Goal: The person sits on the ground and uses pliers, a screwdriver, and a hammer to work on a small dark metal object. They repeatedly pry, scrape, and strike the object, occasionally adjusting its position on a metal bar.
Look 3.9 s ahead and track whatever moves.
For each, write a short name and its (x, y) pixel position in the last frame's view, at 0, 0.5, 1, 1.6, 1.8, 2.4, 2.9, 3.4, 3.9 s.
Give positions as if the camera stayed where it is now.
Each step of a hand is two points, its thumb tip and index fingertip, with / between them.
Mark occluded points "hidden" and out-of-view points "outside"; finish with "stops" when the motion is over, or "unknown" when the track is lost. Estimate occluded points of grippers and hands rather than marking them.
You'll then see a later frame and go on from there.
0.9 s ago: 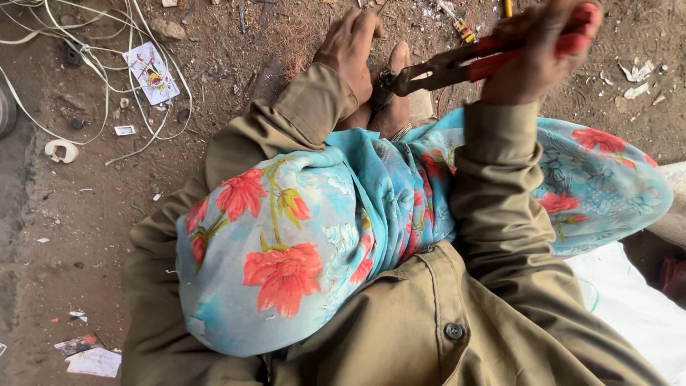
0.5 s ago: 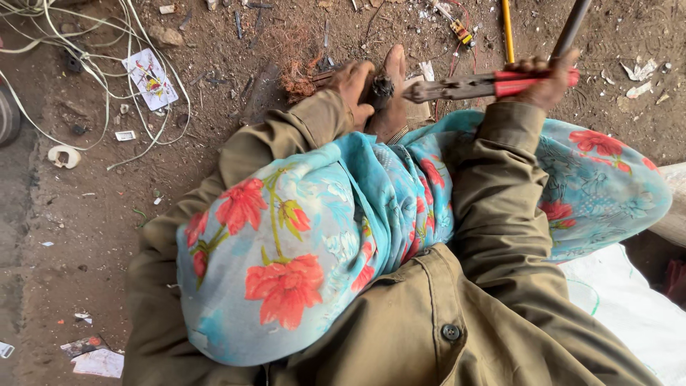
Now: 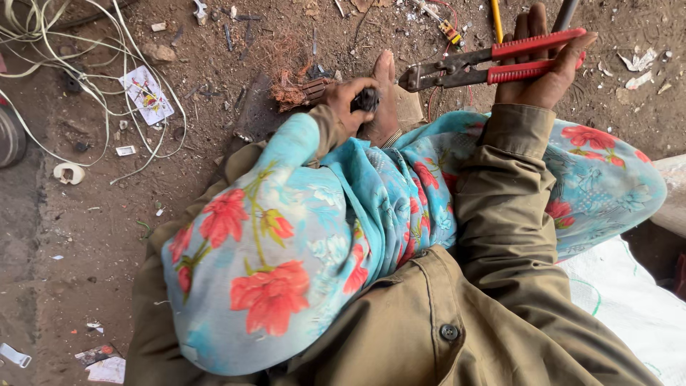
red-handled cutting pliers: (488, 64) (482, 73) (470, 26) (431, 61) (428, 63) (430, 70) (438, 61) (446, 76) (442, 94)
small dark metal motor part: (366, 100) (363, 111) hidden hidden hidden hidden hidden (356, 109) (354, 107)
left hand: (370, 115)/(374, 86) (366, 120)/(378, 89) (466, 69)/outside (435, 46)/outside (434, 48)/(436, 0) (437, 62)/(450, 1) (434, 65)/(450, 15) (365, 115)/(369, 73) (367, 119)/(369, 82)
right hand: (597, 45)/(570, 8) (595, 49)/(560, 20) outside/(498, 19) (532, 16)/(507, 26) (526, 20)/(504, 27) (515, 35)/(482, 51) (481, 46)/(453, 16) (560, 25)/(505, 41) (555, 59)/(514, 72)

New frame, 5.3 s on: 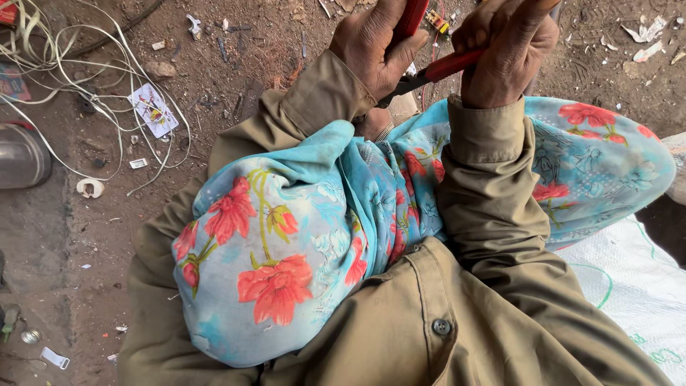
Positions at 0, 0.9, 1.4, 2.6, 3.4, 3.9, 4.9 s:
red-handled cutting pliers: (416, 64) (425, 68) (425, 69) (453, 78) (470, 7) outside (416, 36)
small dark metal motor part: hidden hidden hidden (354, 103) (340, 42) outside outside
left hand: (423, 38)/outside (441, 45)/outside (443, 51)/outside (362, 131)/(371, 70) (366, 63)/(355, 22) (340, 18)/outside outside
right hand: (551, 5)/(496, 43) (570, 17)/(514, 48) (569, 26)/(510, 41) (580, 27)/(540, 39) outside (571, 36)/outside (415, 108)/(434, 85)

